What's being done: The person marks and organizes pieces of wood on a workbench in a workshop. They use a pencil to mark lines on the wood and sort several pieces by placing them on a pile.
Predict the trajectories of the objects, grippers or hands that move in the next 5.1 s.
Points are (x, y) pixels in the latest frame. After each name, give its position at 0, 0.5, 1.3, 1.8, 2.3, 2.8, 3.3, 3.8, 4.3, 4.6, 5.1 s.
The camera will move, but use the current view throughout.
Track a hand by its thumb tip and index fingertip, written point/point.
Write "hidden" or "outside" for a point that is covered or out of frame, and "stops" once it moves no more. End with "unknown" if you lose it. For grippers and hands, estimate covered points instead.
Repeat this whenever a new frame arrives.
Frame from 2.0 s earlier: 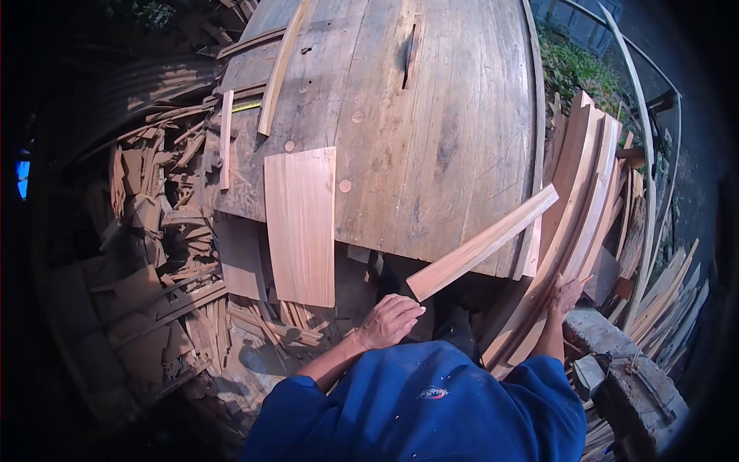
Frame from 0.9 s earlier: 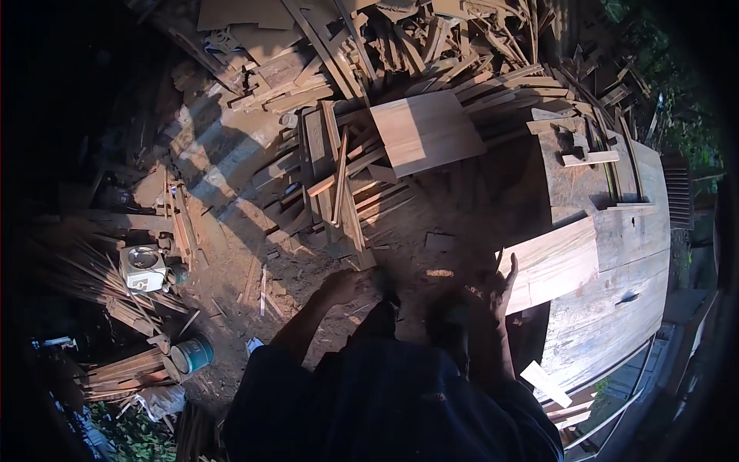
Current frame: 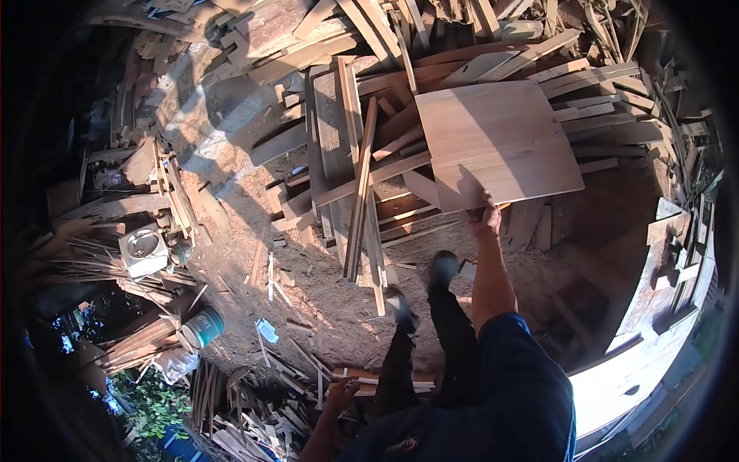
orange pencil: (502, 206) (477, 212) (400, 161) (461, 184) (469, 177) (497, 261) (436, 281) (498, 200) (512, 200) hidden hidden
large square wooden board: (499, 144) (449, 150) (353, 156) (367, 153) stops
short thick wooden block: hidden hidden (500, 171) (500, 171) (509, 172) (541, 235) (411, 227) (401, 292) (394, 294) (403, 290) (402, 296)
thin wooden batten: hidden hidden (534, 149) (534, 149) (534, 149) (534, 149) (534, 149) (534, 149) (558, 160) (562, 162) (560, 145)
long rough-edged wooden beam: hidden hidden (507, 141) (507, 141) (507, 141) (507, 141) (507, 141) (507, 141) (507, 141) (507, 141) (527, 150)
left hand: (356, 383)/(356, 378) (357, 374)/(356, 371) (346, 371)/(346, 368) (344, 356)/(344, 354) (350, 353)/(349, 351) (365, 341)/(364, 337) (403, 246)/(383, 224) (391, 319)/(385, 305) (387, 317)/(377, 310) (397, 313)/(387, 307) (384, 305)/(386, 315)
right hand: (486, 189)/(483, 194) (455, 212)/(450, 214) (388, 173)/(388, 170) (451, 173)/(448, 175) (459, 170)/(459, 177) (490, 249)/(502, 250) (426, 276)/(434, 254) (492, 197)/(496, 198) (504, 190)/(496, 191) (490, 190)/(492, 191) (467, 163)/(476, 161)

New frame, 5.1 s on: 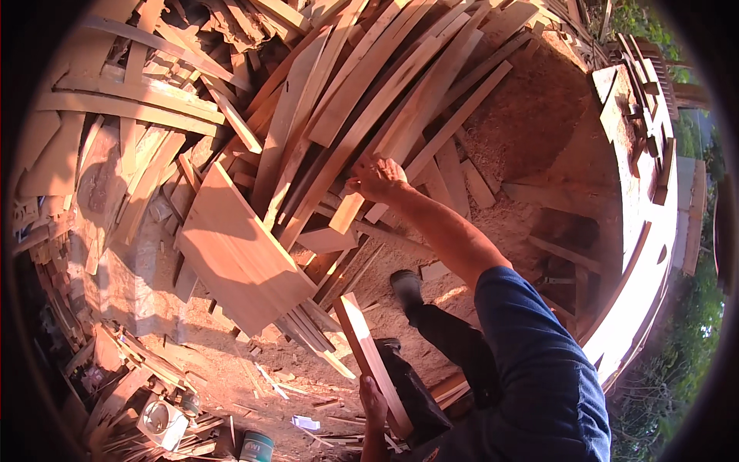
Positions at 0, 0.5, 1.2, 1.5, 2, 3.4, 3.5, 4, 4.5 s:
orange pencil: hidden hidden (458, 198) (489, 230) (474, 379) (440, 312) (438, 308) (459, 343) (502, 419)
short thick wooden block: (373, 364) (378, 366) (373, 372) (374, 382) (371, 417) (411, 378) (432, 386) (367, 461) outside
long plank with a knot: (438, 192) (438, 192) (442, 190) (468, 211) (509, 345) (430, 345) (444, 356) (598, 408) outside
thin wooden batten: (433, 98) (635, 236) stops
long rough-edged wooden beam: (401, 129) (423, 162) stops
left hand: (365, 377)/(375, 380) (370, 377)/(378, 375) (360, 382)/(367, 390) (359, 390)/(365, 396) (351, 406)/(361, 403) (383, 380)/(378, 363) (414, 404)/(395, 371) (360, 450)/(324, 431) (335, 458)/(307, 445)
right hand: (349, 185)/(360, 175) (453, 203)/(461, 194) (448, 200)/(445, 200) (478, 232)/(471, 241) (484, 389)/(495, 380) (411, 301)/(402, 297) (421, 319)/(404, 316) (511, 393)/(447, 381) outside/(459, 401)

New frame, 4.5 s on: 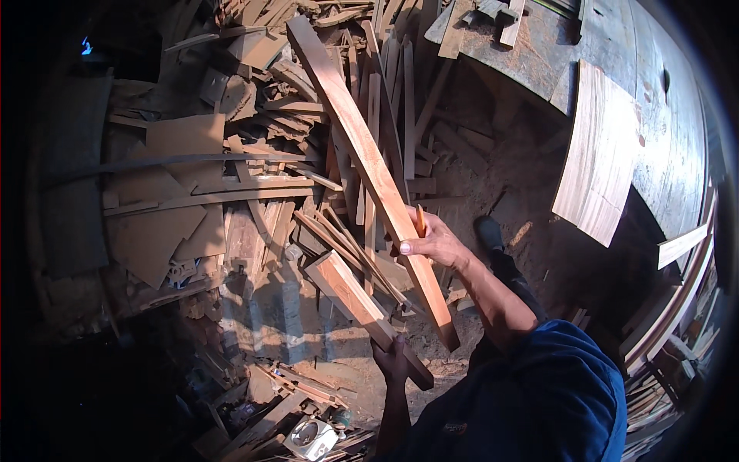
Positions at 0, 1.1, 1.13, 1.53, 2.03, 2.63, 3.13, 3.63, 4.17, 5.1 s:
orange pencil: (419, 219) (433, 222) (434, 222) (434, 218) (425, 229) (460, 203) (457, 251) (473, 311) (537, 350) hidden
short thick wooden block: (368, 315) (385, 316) (386, 316) (382, 323) (388, 331) (393, 337) (401, 313) (423, 360) (486, 356) (630, 329)
long plank with a knot: (379, 179) (402, 185) (402, 184) (407, 203) (401, 225) (451, 213) (453, 196) stops
left hand: (400, 337)/(381, 329) (397, 336)/(393, 327) (397, 336)/(393, 328) (395, 341)/(393, 335) (396, 346)/(394, 339) (389, 346)/(404, 340) (393, 345)/(422, 311) (394, 383)/(439, 380) (478, 381)/(471, 343) (638, 329)/(632, 315)
right hand: (397, 252)/(390, 213) (419, 240)/(405, 221) (419, 240)/(404, 222) (431, 242)/(394, 234) (408, 247)/(403, 242) (452, 206)/(463, 191) (458, 263)/(458, 251) (467, 334)/(461, 314) (544, 368)/(532, 351) unknown

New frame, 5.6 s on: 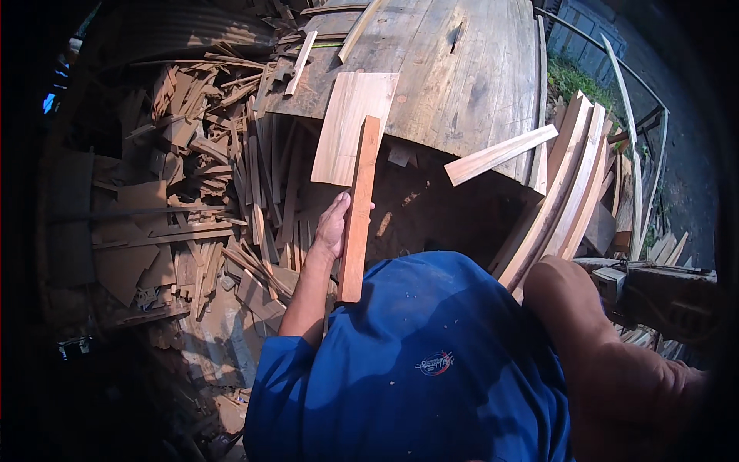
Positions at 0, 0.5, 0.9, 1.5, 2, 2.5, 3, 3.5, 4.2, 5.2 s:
short thick wooden block: (360, 209) (340, 237) (336, 215) (289, 208) (243, 229) (266, 252) (280, 186) (290, 181) (301, 185) (409, 170)
left hand: (345, 194)/(360, 192) (313, 224)/(324, 223) (291, 215)/(311, 216) (278, 228)/(285, 225) (220, 282)/(215, 270) (228, 274)/(232, 252) (248, 207)/(266, 193) (265, 203)/(273, 190) (303, 192)/(297, 190) (379, 183)/(378, 178)

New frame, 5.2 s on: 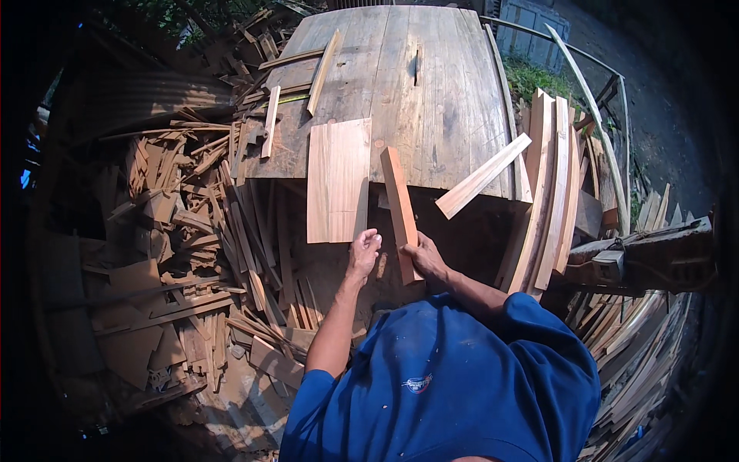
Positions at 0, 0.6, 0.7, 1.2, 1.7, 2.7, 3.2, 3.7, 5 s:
short thick wooden block: (401, 214) (381, 196) (388, 192) (392, 178) (305, 263) (241, 235) (241, 235) hidden hidden
wide pale wooden panel: (338, 180) (336, 181) (343, 178) (337, 176) (348, 180) (354, 181) (342, 172) stops
short tapered wooden slat: (484, 176) (484, 176) (484, 176) (484, 176) (484, 176) (484, 176) (484, 176) (484, 176) (423, 173)
left hand: (380, 236)/(376, 230) (363, 179)/(359, 162) (374, 178)/(369, 159) (372, 168)/(361, 151) (290, 253)/(279, 262) (324, 276)/(318, 274) (363, 245)/(364, 245) (409, 258)/(404, 248) (423, 238)/(396, 218)
right hand: (401, 253)/(400, 238) (374, 219)/(387, 200) (378, 212)/(390, 195) (382, 208)/(389, 188) (321, 149)/(326, 131) (329, 151)/(333, 131) (338, 152)/(340, 136) (541, 255)/(546, 253) (442, 213)/(447, 203)

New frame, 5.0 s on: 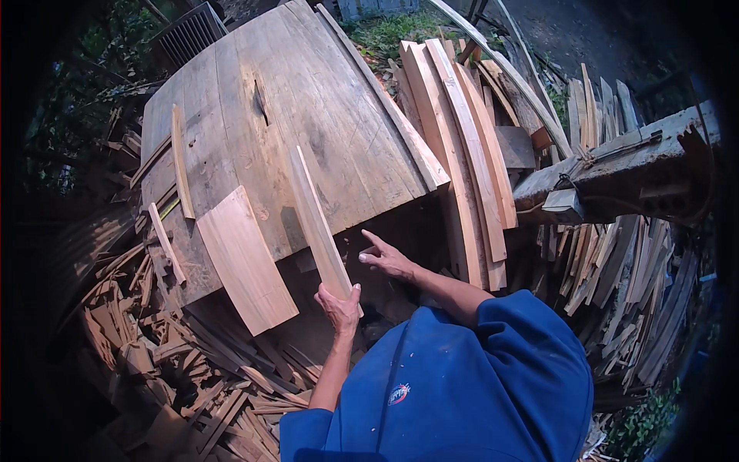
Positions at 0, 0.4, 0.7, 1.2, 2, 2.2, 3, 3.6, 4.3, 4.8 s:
wide pale wooden panel: (246, 259) (246, 259) (248, 252) (236, 236) (234, 229) stops
short tapered wooden slat: (320, 231) (293, 236) (281, 234) (273, 217) (267, 215) stops
long narrow wooden slat: hidden hidden hidden hidden (416, 131) (416, 131) (384, 140) (385, 161) (359, 183) (364, 182)
left hand: (358, 288)/(323, 282) (299, 310)/(306, 314) (282, 299)/(285, 307) (268, 277)/(267, 296) (262, 299)/(271, 311) (317, 312)/(323, 318) (363, 259)/(362, 259) (372, 240)/(390, 239) (367, 273)/(363, 254) (374, 306)/(344, 280)
right hand: (362, 257)/(363, 236) (307, 249)/(311, 226) (295, 241)/(300, 220) (283, 221)/(287, 205) (415, 177)/(430, 157) (477, 189)/(499, 175) (374, 181)/(384, 167) (399, 179)/(392, 174) (367, 191)/(358, 196) (382, 162)/(353, 166)

